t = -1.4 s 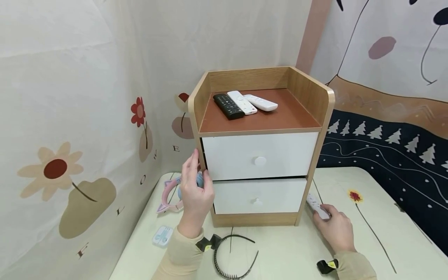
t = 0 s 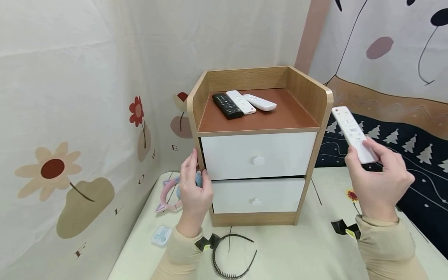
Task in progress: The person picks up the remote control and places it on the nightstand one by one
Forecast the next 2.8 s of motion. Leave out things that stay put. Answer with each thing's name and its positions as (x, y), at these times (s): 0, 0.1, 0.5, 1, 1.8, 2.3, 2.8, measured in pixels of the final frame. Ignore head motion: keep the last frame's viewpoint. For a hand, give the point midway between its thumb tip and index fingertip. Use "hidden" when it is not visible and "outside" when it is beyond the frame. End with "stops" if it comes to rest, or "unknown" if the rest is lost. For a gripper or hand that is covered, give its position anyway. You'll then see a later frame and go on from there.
white remote control with red button: (354, 135) (360, 128) (357, 110) (299, 114) (284, 111) (276, 103) (271, 99)
right hand: (357, 143) (362, 138) (359, 129) (298, 124) (280, 115) (273, 108) (269, 102)

